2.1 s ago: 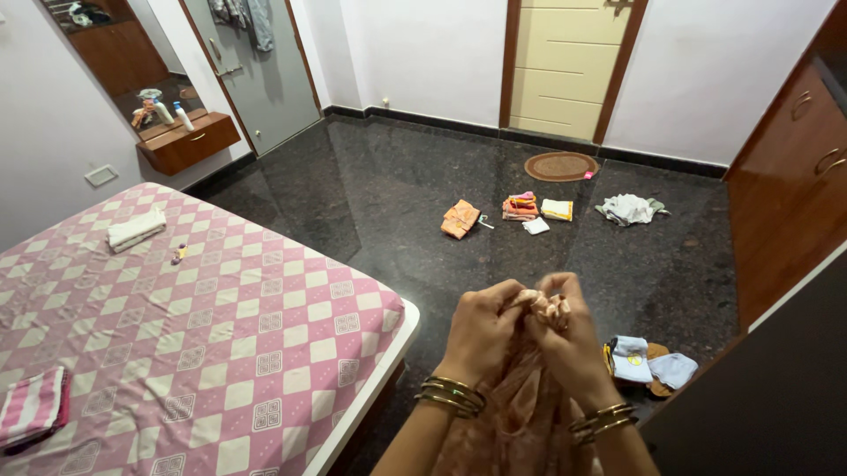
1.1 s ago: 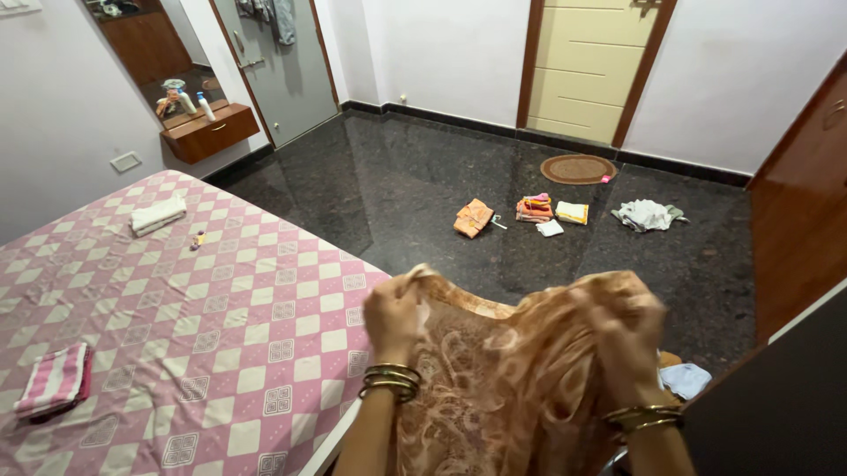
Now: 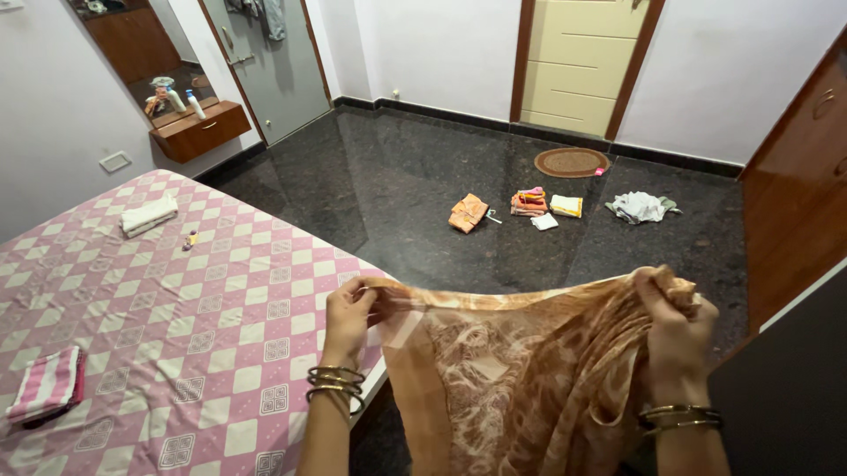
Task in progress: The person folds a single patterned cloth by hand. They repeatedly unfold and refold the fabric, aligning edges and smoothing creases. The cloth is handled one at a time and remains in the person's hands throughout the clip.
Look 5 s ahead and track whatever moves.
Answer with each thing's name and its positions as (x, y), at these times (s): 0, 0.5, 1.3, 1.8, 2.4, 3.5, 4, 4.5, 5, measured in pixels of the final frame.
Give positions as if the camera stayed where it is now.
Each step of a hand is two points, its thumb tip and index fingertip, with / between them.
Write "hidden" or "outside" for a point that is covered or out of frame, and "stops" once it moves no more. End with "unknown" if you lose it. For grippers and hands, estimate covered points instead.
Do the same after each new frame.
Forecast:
brown patterned cloth: (523, 377) (488, 391) (508, 437) (511, 456) (512, 438) (471, 451) outside outside outside
left hand: (375, 285)/(384, 283) (373, 324)/(379, 320) (515, 447)/(523, 437) (504, 431)/(507, 435) (497, 447)/(502, 454) (352, 366)/(360, 352) (314, 389)/(322, 382) (344, 388)/(351, 381) (250, 352)/(255, 350)
right hand: (644, 271)/(636, 285) (551, 302)/(578, 302) (518, 425)/(530, 399) (524, 443)/(518, 423) (507, 442)/(509, 442) outside (336, 460)/(333, 443) (359, 440)/(348, 432) outside/(372, 472)

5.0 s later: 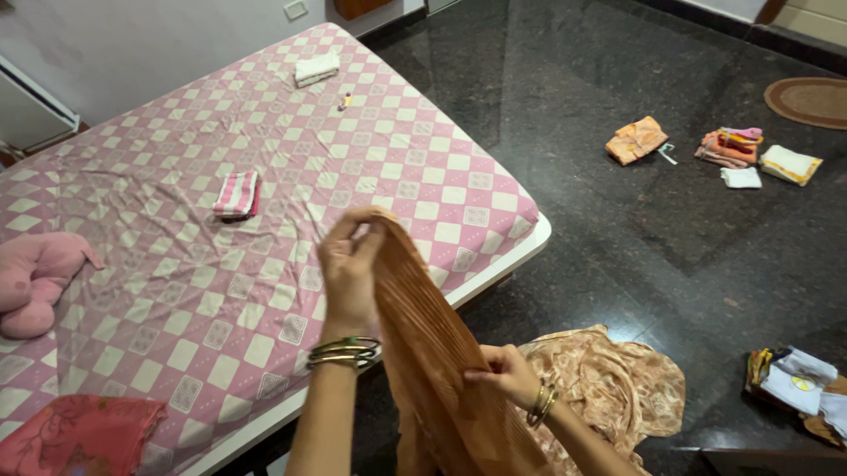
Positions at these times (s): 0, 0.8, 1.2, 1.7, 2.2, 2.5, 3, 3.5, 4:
brown patterned cloth: (496, 397) (548, 393) (545, 390) (541, 389) (540, 389) (541, 392) (537, 393) (574, 423) (586, 437)
left hand: (383, 225)/(388, 224) (423, 196)/(430, 201) (443, 207)/(446, 209) (440, 223)/(441, 222) (437, 230)/(433, 224) (420, 223)/(420, 220) (427, 231)/(429, 227) (562, 312)/(562, 310) (557, 357)/(561, 370)
right hand: (467, 377)/(460, 367) (623, 387)/(628, 382) (639, 385)/(637, 385) (639, 385)/(639, 384) (644, 385)/(645, 380) (644, 378)/(654, 387) (631, 377)/(626, 352) (575, 356)/(577, 362) (575, 380)/(571, 386)

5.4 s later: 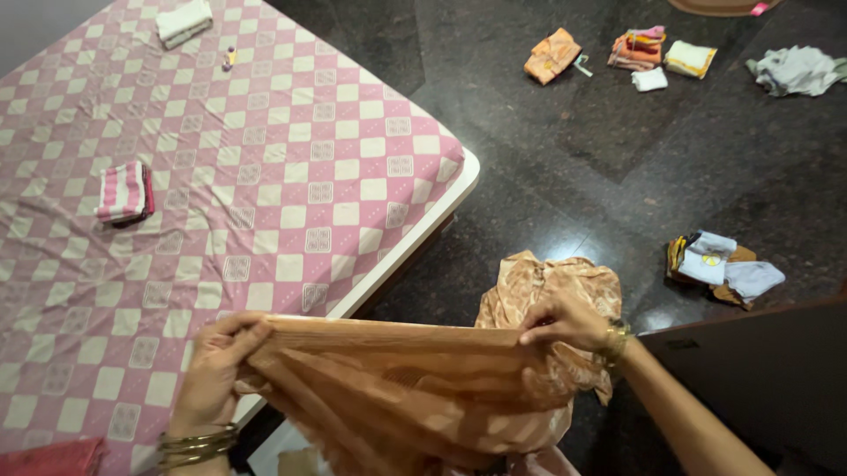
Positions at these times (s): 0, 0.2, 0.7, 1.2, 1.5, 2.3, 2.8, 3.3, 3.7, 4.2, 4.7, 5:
brown patterned cloth: (450, 377) (432, 374) (506, 380) (485, 374) (462, 375) (449, 376) (469, 377) (504, 395) (473, 388) (462, 383) (459, 368) (456, 360)
left hand: (260, 326)/(269, 321) (249, 298)/(260, 300) (486, 350)/(499, 333) (376, 311)/(385, 327) (305, 307)/(323, 308) (263, 313)/(282, 323) (383, 303)/(372, 309) (454, 343)/(470, 338) (355, 307)/(366, 292) (323, 316)/(333, 304) stops
right hand: (526, 343)/(524, 337) (537, 336)/(538, 340) (489, 336)/(487, 334) (486, 370)/(479, 356) (492, 378)/(477, 362) (509, 344)/(506, 340) (491, 326)/(488, 324) (476, 350)/(469, 352) (473, 375)/(477, 365) (466, 355)/(458, 337) (473, 322)/(468, 317) (474, 334)/(463, 332)

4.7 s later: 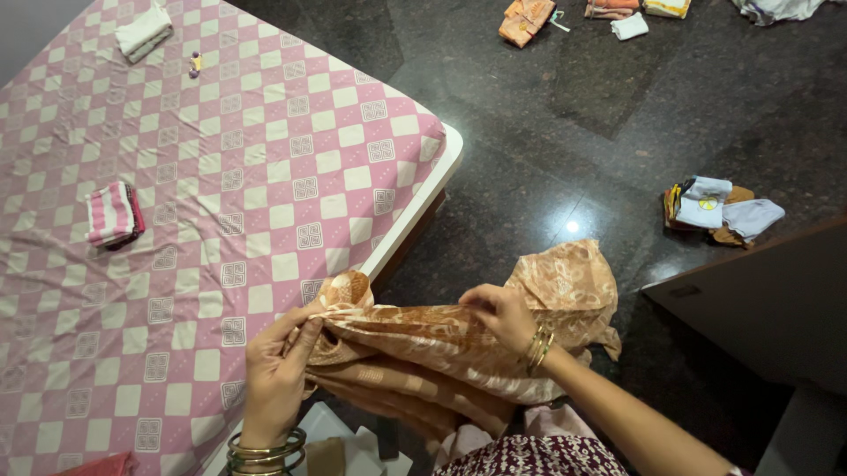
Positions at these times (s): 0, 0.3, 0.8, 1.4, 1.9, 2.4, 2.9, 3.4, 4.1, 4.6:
brown patterned cloth: (457, 354) (453, 347) (438, 355) (432, 355) (440, 381) (473, 398) (447, 373) (439, 348) (438, 350) (436, 341)
left hand: (317, 322)/(329, 308) (311, 319)/(325, 304) (295, 305)/(304, 291) (259, 321)/(267, 307) (305, 305)/(321, 310) (423, 333)/(440, 323) (312, 296)/(321, 277) (313, 286)/(320, 273) (315, 304)/(323, 291) (317, 307)/(324, 293)
right hand: (469, 305)/(463, 300) (470, 317)/(460, 317) (456, 330)/(458, 325) (493, 302)/(487, 295) (463, 318)/(465, 317) (441, 341)/(442, 336) (493, 369)/(485, 360) (471, 363)/(457, 345) (476, 364)/(473, 360) (463, 321)/(461, 315)

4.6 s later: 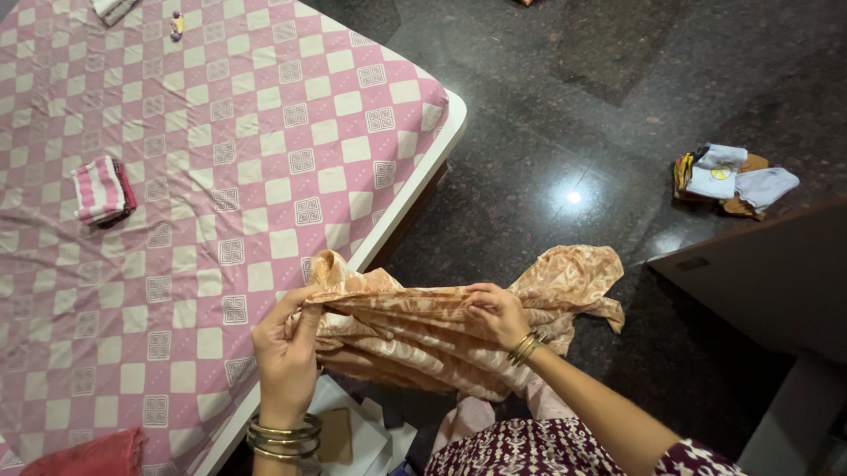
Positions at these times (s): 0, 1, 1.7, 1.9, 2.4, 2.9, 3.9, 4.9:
brown patterned cloth: (443, 333) (432, 336) (436, 335) (427, 336) (417, 339) (412, 345) (455, 340) (463, 341)
left hand: (317, 302)/(324, 286) (297, 298)/(306, 284) (288, 305)/(294, 289) (253, 302)/(252, 284) (273, 296)/(273, 278) (257, 294)/(263, 281) (374, 257)/(382, 246) (390, 266)/(392, 239)
right hand: (470, 309)/(467, 303) (455, 314)/(453, 304) (460, 297)/(458, 289) (494, 290)/(491, 283) (532, 285)/(534, 286) (536, 288)/(529, 291) (484, 373)/(510, 350) (508, 303)/(510, 285)

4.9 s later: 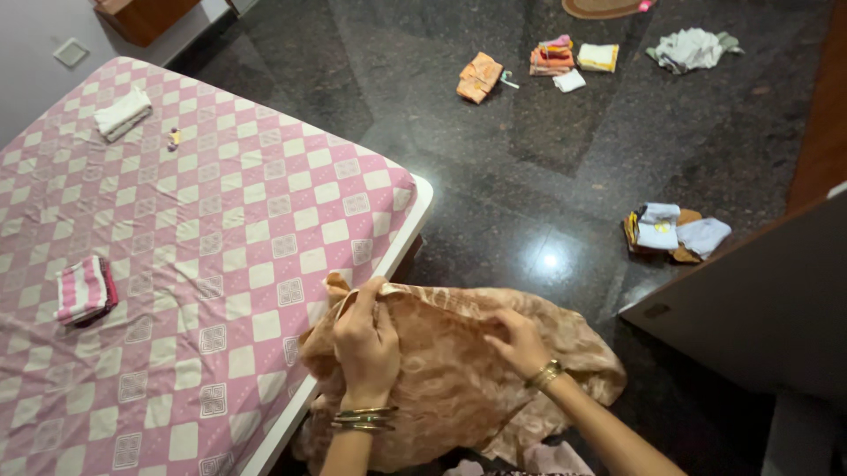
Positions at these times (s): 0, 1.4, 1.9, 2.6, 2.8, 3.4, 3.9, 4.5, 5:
brown patterned cloth: (450, 370) (465, 353) (453, 362) (434, 363) (432, 365) (430, 380) (475, 391) (458, 377) (450, 377)
left hand: (379, 299)/(379, 275) (383, 286)/(388, 266) (369, 298)/(375, 277) (292, 299)/(295, 270) (285, 301)/(289, 283) (266, 313)/(271, 304) (451, 341)/(463, 334) (398, 309)/(408, 305) (381, 326)/(393, 319)
right hand: (488, 336)/(488, 320) (469, 330)/(475, 322) (459, 334)/(456, 323) (518, 310)/(516, 304) (521, 308)/(524, 308) (513, 322)/(509, 325) (454, 338)/(456, 334) (463, 328)/(472, 319) (472, 306)/(468, 304)

